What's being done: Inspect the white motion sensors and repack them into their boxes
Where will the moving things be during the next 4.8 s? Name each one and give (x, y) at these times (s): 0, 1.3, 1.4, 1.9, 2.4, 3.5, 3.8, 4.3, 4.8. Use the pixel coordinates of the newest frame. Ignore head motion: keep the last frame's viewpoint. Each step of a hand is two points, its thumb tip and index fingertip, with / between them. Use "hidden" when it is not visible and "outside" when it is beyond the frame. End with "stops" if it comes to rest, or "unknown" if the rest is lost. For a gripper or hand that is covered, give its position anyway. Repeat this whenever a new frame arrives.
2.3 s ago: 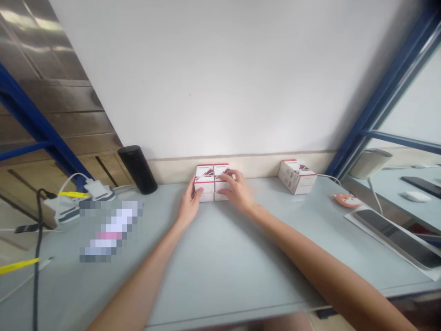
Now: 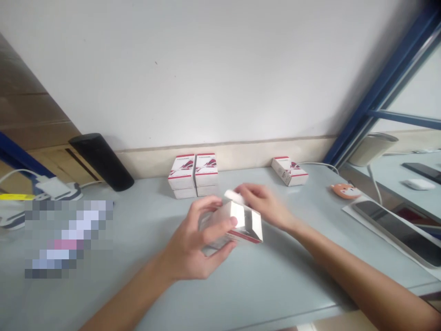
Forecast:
white and red sensor box: (238, 223) (208, 213) (211, 211) (214, 203) (226, 206) (233, 195) (253, 186) (240, 181) (240, 181)
white motion sensor: hidden (211, 209) (215, 208) (214, 192) (231, 198) (280, 160) (299, 149) (277, 172) (234, 213)
clear plastic bag: hidden (211, 209) (214, 208) (214, 191) (233, 195) (280, 160) (299, 149) (278, 172) (244, 190)
left hand: (227, 238)/(237, 223) (219, 218)/(208, 206) (221, 220)/(203, 216) (211, 210)/(196, 196) (224, 221)/(229, 216) (224, 208)/(234, 192) (252, 184)/(262, 177) (245, 220)/(241, 194) (232, 212)/(241, 211)
right hand: (238, 188)/(237, 202) (231, 224)/(220, 199) (229, 228)/(224, 210) (258, 175)/(257, 166) (245, 192)/(240, 193) (296, 147)/(295, 152) (307, 151)/(310, 154) (287, 156)/(288, 161) (263, 163)/(263, 164)

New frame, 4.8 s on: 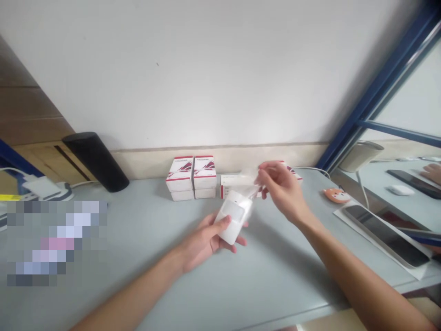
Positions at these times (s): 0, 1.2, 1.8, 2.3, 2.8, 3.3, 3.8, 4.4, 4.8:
white motion sensor: (232, 218) (224, 221) (225, 221) (228, 232) (225, 234) (227, 234) (228, 233) (228, 232) (224, 223)
clear plastic bag: (243, 196) (245, 173) (245, 173) (245, 173) hidden hidden hidden hidden hidden
left hand: (231, 217)/(239, 216) (214, 215)/(234, 215) (215, 217)/(233, 216) (222, 221)/(235, 239) (220, 221)/(233, 236) (222, 223)/(238, 233) (221, 224)/(238, 231) (221, 222)/(237, 227) (217, 215)/(231, 221)
right hand: (262, 170)/(261, 171) (233, 190)/(237, 202) (236, 183)/(244, 198) (289, 146)/(285, 160) (300, 146)/(291, 152) (290, 155)/(293, 151) (288, 156)/(291, 152) (288, 154)/(290, 158) (267, 164)/(265, 167)

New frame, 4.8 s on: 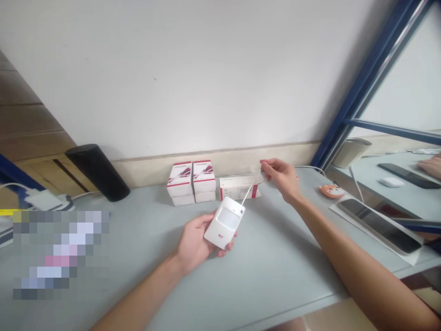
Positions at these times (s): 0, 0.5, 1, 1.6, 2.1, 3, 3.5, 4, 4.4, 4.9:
white motion sensor: (225, 223) (216, 215) (208, 204) (287, 153) (289, 149) (224, 205) (225, 197) (229, 197) stops
clear plastic bag: hidden hidden hidden (250, 168) (235, 156) (207, 173) (218, 179) (225, 186) (228, 188) (230, 197)
left hand: (217, 216)/(231, 221) (209, 210)/(223, 209) (199, 199)/(211, 190) (252, 169)/(245, 162) (236, 151)/(232, 154) (207, 185)/(210, 181) (218, 191)/(223, 184) (228, 202)/(225, 186) (226, 204)/(222, 187) (233, 218)/(233, 201)
right hand: (262, 164)/(261, 167) (234, 194)/(232, 198) (220, 211)/(208, 207) (283, 148)/(277, 154) (288, 146)/(281, 148) (219, 216)/(229, 197) (225, 206)/(232, 187) (226, 201)/(224, 190) (231, 203)/(226, 197) (243, 203)/(236, 182)

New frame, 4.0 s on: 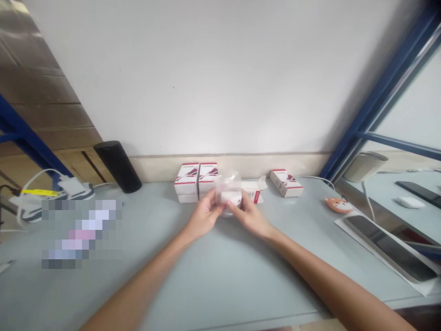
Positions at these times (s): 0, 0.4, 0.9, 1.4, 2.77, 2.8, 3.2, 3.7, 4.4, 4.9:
white motion sensor: (230, 200) (230, 199) (232, 202) (232, 203) (233, 203) (233, 203) (218, 192) (222, 188) (236, 195) (231, 197)
clear plastic bag: (229, 188) (231, 190) (232, 199) (232, 202) (233, 203) (233, 203) (220, 194) (224, 189) (236, 195) (231, 197)
left hand: (229, 204)/(228, 188) (228, 206)/(226, 189) (233, 219)/(234, 204) (235, 212)/(230, 194) (239, 217)/(234, 201) (239, 218)/(234, 202) (225, 195)/(226, 190) (224, 193)/(223, 182) (224, 205)/(223, 190) (225, 205)/(229, 193)
right hand: (228, 202)/(227, 192) (232, 205)/(228, 199) (243, 206)/(239, 185) (253, 183)/(256, 161) (253, 186)/(248, 172) (255, 184)/(251, 169) (238, 191)/(231, 187) (246, 185)/(241, 183) (250, 184)/(251, 186) (249, 182)/(242, 187)

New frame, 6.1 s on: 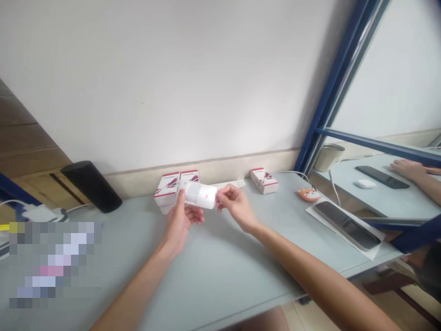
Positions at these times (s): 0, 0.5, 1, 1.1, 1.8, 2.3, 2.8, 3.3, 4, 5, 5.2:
white and red sensor box: (227, 187) (227, 187) (230, 191) (224, 205) (202, 224) (206, 221) (209, 220) (206, 220) (208, 218) (202, 196) (203, 191)
white motion sensor: (201, 195) (216, 180) (243, 173) (231, 176) hidden hidden hidden hidden hidden hidden hidden
clear plastic bag: (202, 195) (216, 179) (243, 171) (231, 174) hidden hidden hidden hidden hidden hidden hidden
left hand: (186, 190)/(198, 204) (206, 162)/(213, 179) (235, 189)/(231, 176) (227, 194)/(220, 176) (204, 219)/(198, 194) (205, 221)/(203, 211) (207, 222)/(204, 212) (206, 220)/(193, 198) (202, 216)/(200, 207) (169, 194)/(161, 184) (170, 195)/(162, 187)
right hand: (216, 193)/(220, 199) (217, 202)/(219, 171) (244, 188)/(242, 167) (232, 193)/(230, 171) (213, 213)/(212, 195) (214, 209)/(212, 205) (216, 205)/(221, 178) (212, 212)/(210, 205) (210, 214)/(207, 203) (204, 223)/(207, 197) (208, 215)/(208, 194)

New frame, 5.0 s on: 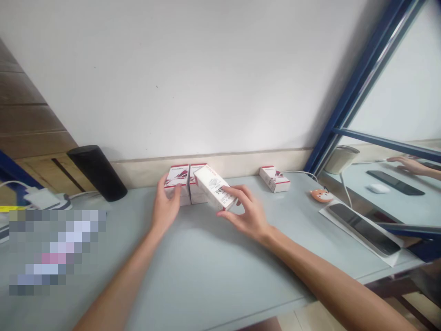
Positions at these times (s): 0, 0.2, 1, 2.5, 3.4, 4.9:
white and red sensor box: (216, 188) (217, 183) (180, 169) stops
white and red sensor box: (274, 179) (274, 179) (274, 179) (274, 179) (221, 207) (214, 210)
left hand: (179, 184)/(170, 174) (179, 186)/(170, 178) (179, 186)/(174, 174) (197, 205)/(189, 189) (224, 208)/(210, 188) (218, 210)/(214, 209)
right hand: (218, 216)/(222, 189) (221, 208)/(223, 186) (193, 181)/(180, 170) (280, 161)/(294, 142) (227, 205)/(222, 187) (233, 205)/(229, 201)

